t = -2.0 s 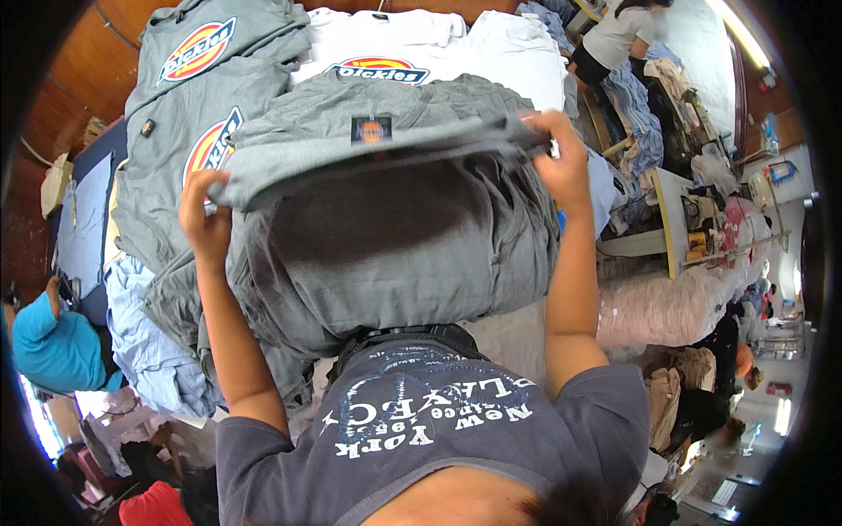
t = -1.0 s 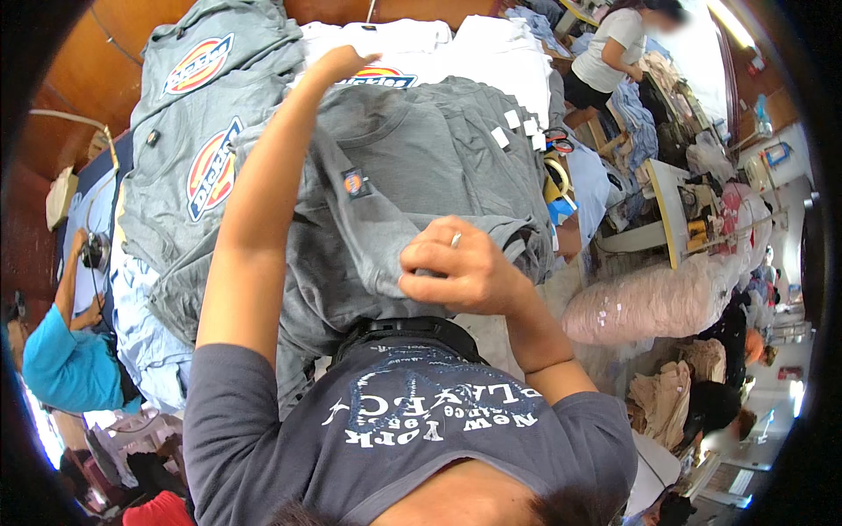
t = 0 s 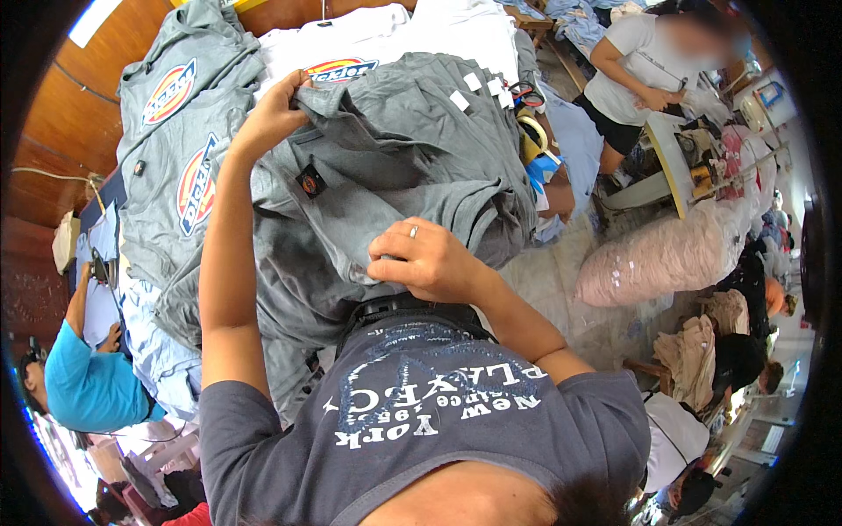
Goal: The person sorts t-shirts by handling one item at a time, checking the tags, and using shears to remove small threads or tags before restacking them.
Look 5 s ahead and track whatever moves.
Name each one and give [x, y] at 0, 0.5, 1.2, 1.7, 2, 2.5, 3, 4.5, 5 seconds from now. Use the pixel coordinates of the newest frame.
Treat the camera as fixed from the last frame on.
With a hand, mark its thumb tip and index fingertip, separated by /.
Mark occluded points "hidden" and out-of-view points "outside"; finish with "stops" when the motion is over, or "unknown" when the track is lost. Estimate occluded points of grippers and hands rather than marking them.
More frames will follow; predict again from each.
bunch of gray t-shirts: [368, 210] [349, 207] [335, 222] [353, 187] [345, 186] [350, 194] [350, 276] [483, 372] [372, 203]
left hand: [307, 120]/[314, 96] [335, 241]/[332, 216] [262, 203]/[225, 169] [246, 161]/[224, 115] [242, 168]/[234, 146] [272, 142]/[268, 127] [226, 237]/[212, 217] [311, 389]/[296, 360] [269, 174]/[271, 160]
right hand: [393, 273]/[383, 272] [381, 233]/[372, 231] [468, 193]/[459, 177] [469, 89]/[467, 73] [459, 79]/[456, 64] [430, 93]/[424, 72] [499, 300]/[509, 308] [685, 262]/[707, 254] [468, 91]/[465, 76]

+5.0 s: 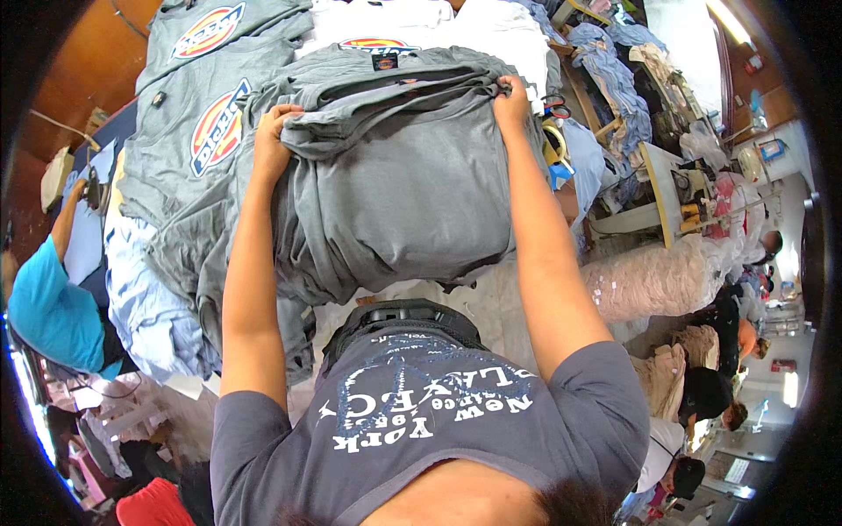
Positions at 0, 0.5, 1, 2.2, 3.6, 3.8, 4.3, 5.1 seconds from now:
bunch of gray t-shirts: [395, 178] [398, 174] [395, 176] [388, 173] [379, 189] [375, 191] [375, 192] [385, 186]
left hand: [300, 128]/[306, 115] [309, 141]/[310, 132] [303, 142]/[303, 130] [288, 100]/[277, 88] [356, 145]/[354, 107] [288, 75]/[280, 66] [349, 139]/[343, 107] [303, 104]/[291, 89]
right hand: [499, 93]/[500, 79] [501, 106]/[491, 90] [496, 106]/[486, 89] [497, 105]/[495, 89] [366, 106]/[355, 93] [364, 152]/[357, 132] [361, 125]/[368, 111] [374, 116]/[377, 80]

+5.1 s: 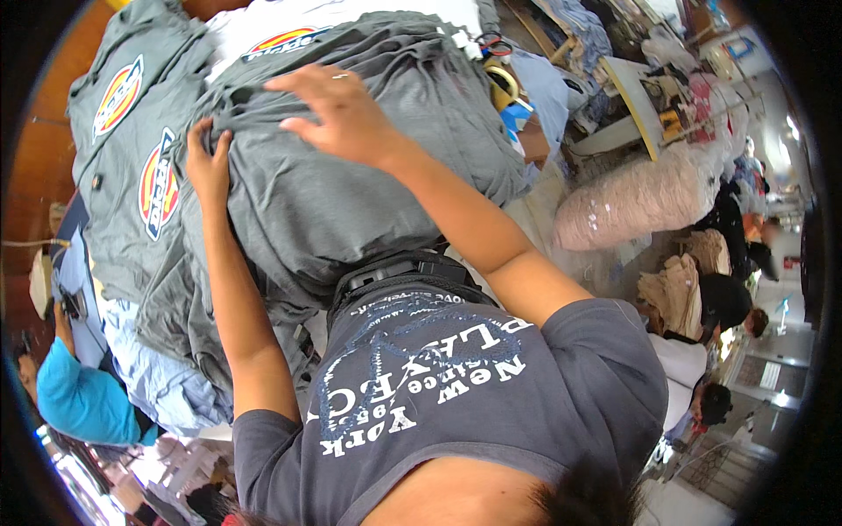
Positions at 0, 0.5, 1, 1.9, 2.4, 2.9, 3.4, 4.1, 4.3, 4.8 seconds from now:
bunch of gray t-shirts: [342, 178] [333, 144] stops
blue-handled shears: hidden [504, 139] [504, 139] [493, 133] [513, 137] [513, 137] [506, 130] [485, 139] [477, 126] [475, 123]
light blue utility knife: hidden hidden [526, 112] [526, 112] [526, 112] [526, 112] [522, 98] [501, 77] [475, 55] [469, 54]
left hand: [227, 132]/[210, 121] [394, 69]/[401, 47] [474, 136]/[474, 121] [463, 138]/[455, 132] [467, 150]/[467, 138] [468, 151]/[469, 140] [472, 134]/[466, 128] [503, 95]/[477, 113] [484, 79]/[482, 93] [481, 83]/[478, 92]
right hand: [292, 125]/[281, 87] [505, 116]/[529, 95] [517, 121]/[538, 109] [497, 160]/[508, 138] [522, 122]/[540, 108] [515, 117]/[537, 99] [502, 142]/[514, 124] [488, 114]/[496, 101] [480, 98]/[479, 94] [496, 53]/[505, 49]

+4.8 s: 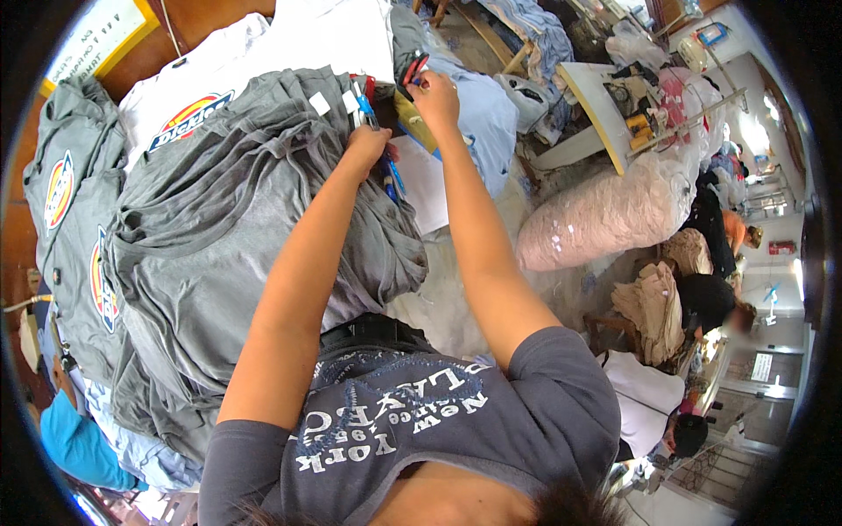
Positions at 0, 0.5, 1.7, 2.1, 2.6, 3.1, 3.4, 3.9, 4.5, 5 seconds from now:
bunch of gray t-shirts: [237, 243] [237, 243] [237, 243] [237, 243] [237, 243] [237, 243] [237, 243] [260, 265] [241, 322] [250, 309]
light blue utility knife: [364, 107] [354, 104] [352, 109] [353, 110] [382, 128] [416, 159] stops
blue ballpoint pen: [421, 79] [462, 157] [427, 152] [430, 155] [471, 122] [429, 59] [436, 74] hidden hidden hidden
left hand: [394, 130]/[393, 139] [387, 121]/[386, 128] [379, 143]/[372, 131] [383, 142]/[373, 131] [405, 155]/[378, 144] [410, 145]/[410, 127] [221, 294]/[213, 280] [215, 380]/[205, 377] [146, 381]/[140, 381] [256, 371]/[240, 368]
right hand: [412, 88]/[424, 80] [479, 126]/[468, 124] [399, 142]/[402, 144] [400, 141]/[405, 144] [458, 90]/[442, 100] [406, 56]/[429, 59] [418, 79]/[447, 64] [392, 293]/[408, 285] [485, 166]/[496, 149] [442, 166]/[450, 150]

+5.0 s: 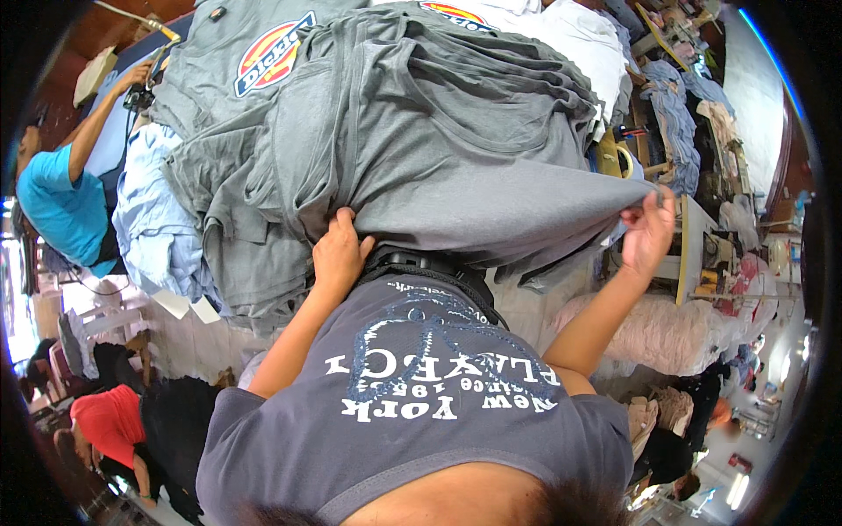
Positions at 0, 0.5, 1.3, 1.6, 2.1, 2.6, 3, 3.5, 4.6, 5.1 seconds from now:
bunch of gray t-shirts: [441, 178] [464, 139] [437, 122] [432, 118] [467, 146] [467, 146] [467, 146] [468, 140] [458, 124] [460, 126]
blue-handled shears: hidden hidden hidden hidden hidden hidden [576, 212] [588, 235] [522, 229] [507, 203]
left hand: [365, 236]/[353, 223] [253, 36]/[235, 32] [297, 128]/[293, 115] [217, 117]/[220, 105] [361, 170]/[362, 156] [402, 179]/[394, 167] [449, 180]/[442, 175] [422, 129]/[423, 143] [472, 168]/[467, 158] [477, 175]/[476, 164]
right hand: [658, 191]/[657, 187] [728, 152]/[729, 145] [550, 168]/[555, 154] [560, 210]/[560, 201] [584, 190]/[588, 181] [572, 209]/[588, 193] [579, 221]/[586, 211] [598, 244]/[596, 233] [528, 242]/[528, 205] [516, 233]/[534, 193]

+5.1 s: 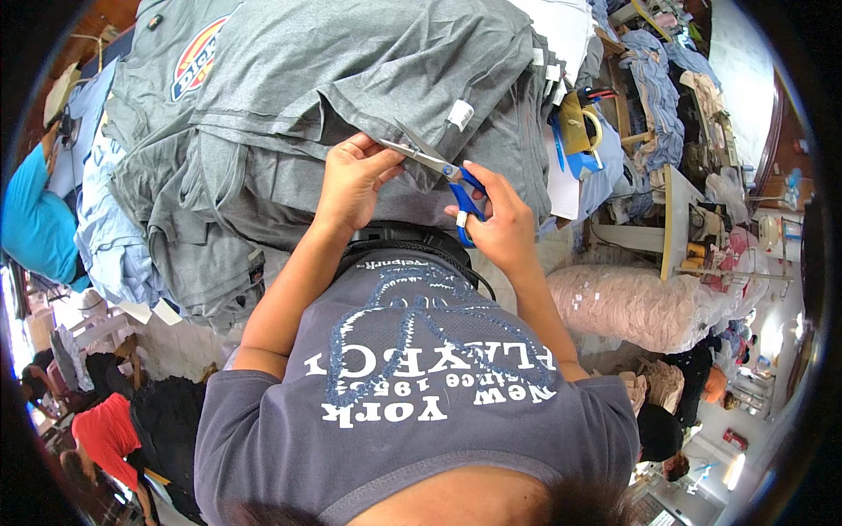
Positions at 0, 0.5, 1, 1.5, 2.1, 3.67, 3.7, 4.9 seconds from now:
bunch of gray t-shirts: [375, 99] [369, 98] [365, 98] [353, 105] [352, 115] [335, 107] [334, 107] [324, 97]
blue-handled shears: [451, 178] [455, 179] [451, 174] [451, 148] [477, 189] [395, 168] [395, 167] [376, 156]
left hand: [402, 151]/[402, 138] [400, 146]/[399, 135] [404, 151]/[402, 143] [430, 174]/[438, 175] [330, 161]/[331, 153] [326, 149]/[320, 132] [324, 147]/[318, 131] [297, 135]/[293, 121]
right hand: [457, 211]/[474, 166] [462, 216]/[471, 177] [458, 208]/[465, 169] [438, 175]/[461, 138] [479, 222]/[491, 190] [399, 205]/[408, 158] [400, 207]/[409, 160] [380, 191]/[392, 146]

